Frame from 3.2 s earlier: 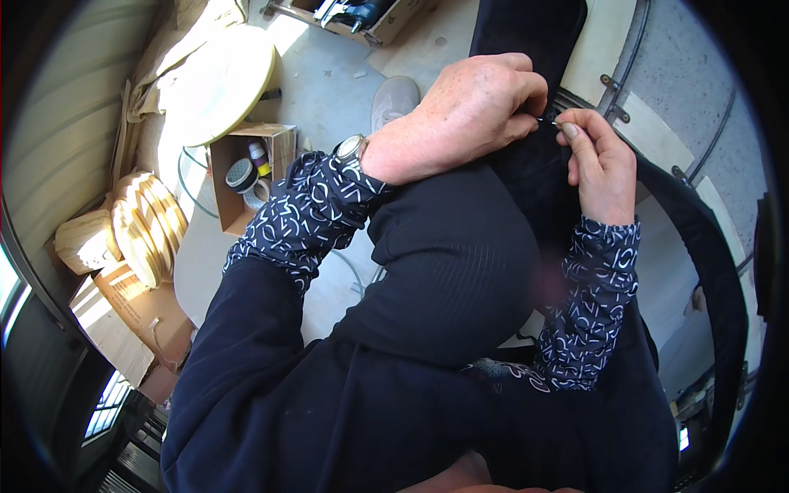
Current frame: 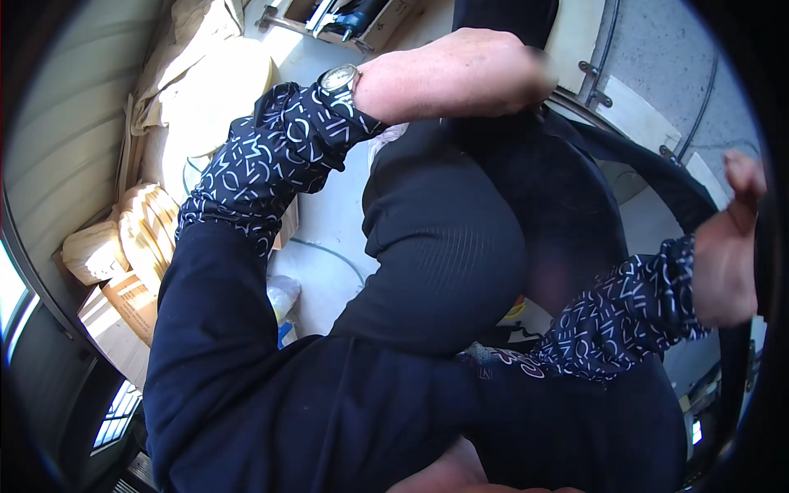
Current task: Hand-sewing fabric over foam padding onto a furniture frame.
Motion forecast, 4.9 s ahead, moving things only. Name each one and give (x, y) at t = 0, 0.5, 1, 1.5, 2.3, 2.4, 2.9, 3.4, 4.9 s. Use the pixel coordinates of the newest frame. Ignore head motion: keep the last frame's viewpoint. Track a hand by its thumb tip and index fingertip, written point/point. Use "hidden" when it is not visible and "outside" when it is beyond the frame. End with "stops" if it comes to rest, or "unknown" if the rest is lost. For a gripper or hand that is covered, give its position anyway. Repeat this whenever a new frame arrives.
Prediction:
sewing needle with black thread: hidden (575, 81) (574, 87) (563, 73) (553, 77) (551, 77) (531, 67) (514, 53) hidden
left hand: (518, 97)/(534, 101) (532, 74)/(550, 58) (529, 78)/(551, 76) (515, 49)/(527, 46) (520, 56)/(535, 44) (518, 56)/(533, 44) (512, 57)/(528, 45) (503, 46)/(502, 38) outside

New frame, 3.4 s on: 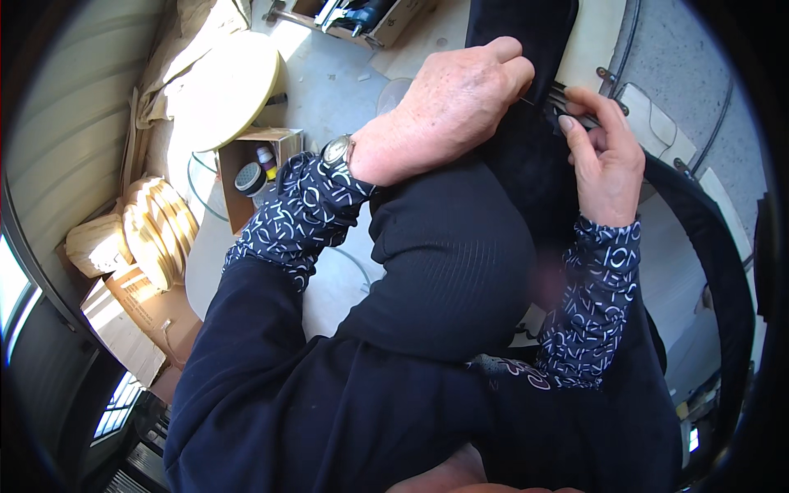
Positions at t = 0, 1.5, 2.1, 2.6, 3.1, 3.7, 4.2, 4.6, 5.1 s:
sewing needle with black thread: (526, 101) hidden (257, 74) (512, 100) (532, 83) (522, 67) (473, 58) (483, 60) (538, 88)
long black fabric strip: (719, 246) (719, 246) (719, 246) (719, 246) (719, 246) (719, 246) (719, 246) (701, 269) (702, 274)
left hand: (516, 93)/(517, 85) (168, 1)/outside (247, 62)/(251, 61) (499, 111)/(498, 91) (535, 110)/(535, 113) (522, 99)/(525, 102) (478, 82)/(486, 84) (489, 79)/(494, 59) (517, 97)/(528, 85)
right hand: (565, 117)/(569, 93) (683, 149)/(648, 124) (587, 105)/(583, 84) (547, 137)/(544, 120) (543, 136)/(543, 119) (541, 105)/(542, 100) (580, 166)/(572, 133) (555, 114)/(566, 118) (552, 134)/(557, 119)

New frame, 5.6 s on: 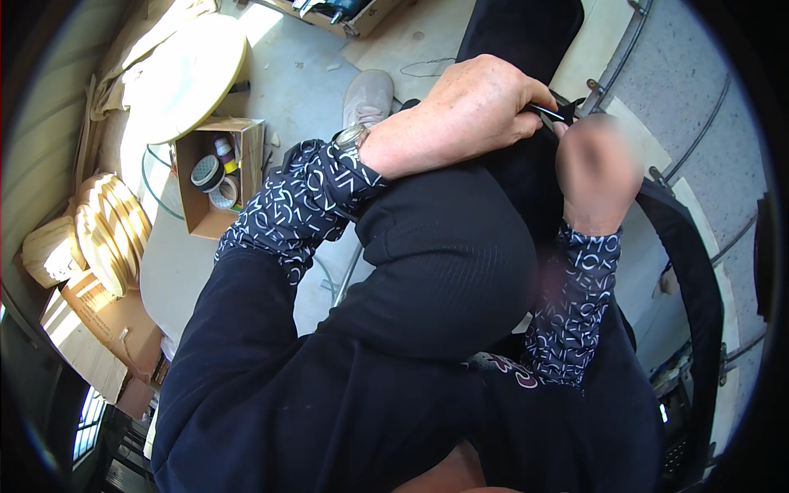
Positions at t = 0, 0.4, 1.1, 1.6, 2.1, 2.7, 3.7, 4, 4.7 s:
sewing needle with black thread: (549, 112) (570, 106) (527, 49) (532, 74) (527, 98) (528, 95) (538, 102) (524, 110) hidden
long black fabric strip: (694, 261) (704, 265) (692, 263) (695, 260) (690, 244) (690, 222) (687, 236) (670, 249) (645, 265)
left hand: (534, 121)/(546, 102) (550, 114)/(564, 97) (522, 68)/(530, 61) (515, 74)/(510, 65) (507, 89)/(511, 81) (512, 96)/(514, 87) (510, 98)/(511, 91) (503, 103)/(503, 98) (493, 126)/(491, 121)
right hand: (558, 126)/(571, 123) (569, 132)/(585, 113) (572, 113)/(567, 100) (569, 102)/(569, 88) (560, 129)/(559, 114) (559, 122)/(556, 104) (559, 128)/(559, 113) (550, 123)/(553, 113) (535, 147)/(539, 132)

